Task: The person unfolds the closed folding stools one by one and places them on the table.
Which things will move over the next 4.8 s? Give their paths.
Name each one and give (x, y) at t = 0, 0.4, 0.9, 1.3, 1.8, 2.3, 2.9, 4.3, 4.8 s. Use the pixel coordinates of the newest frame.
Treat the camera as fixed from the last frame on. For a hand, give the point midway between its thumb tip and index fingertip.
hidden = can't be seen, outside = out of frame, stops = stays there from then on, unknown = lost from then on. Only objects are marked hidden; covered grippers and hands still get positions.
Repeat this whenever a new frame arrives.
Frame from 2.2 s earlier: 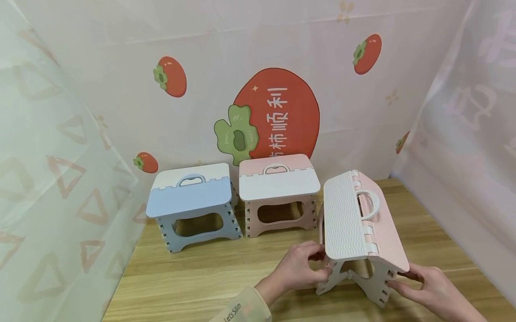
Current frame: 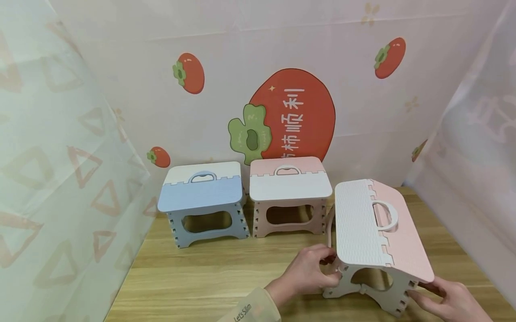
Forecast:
left hand: (337, 270) (338, 270) (339, 270) (336, 265) (333, 237) (354, 233) (365, 238) stops
right hand: (407, 287) (410, 288) (411, 288) (414, 284) (442, 268) (430, 248) (404, 240) (399, 240) (398, 241)

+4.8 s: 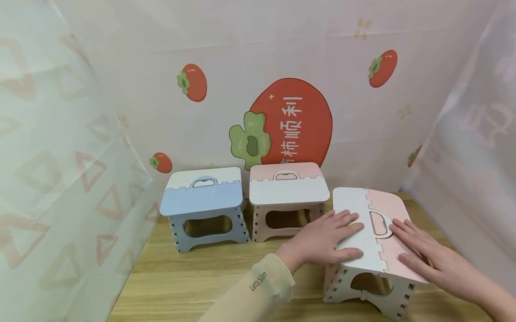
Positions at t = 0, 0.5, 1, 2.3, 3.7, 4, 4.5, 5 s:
pink and white folding stool: (375, 249) (375, 248) (374, 248) (387, 242) (388, 226) (383, 220) (376, 212) (373, 209)
left hand: (360, 240) (353, 228) (355, 221) (362, 226) unknown
right hand: (393, 243) (390, 253) (370, 262) (403, 256) (415, 241) (414, 232) (413, 218) (411, 214)

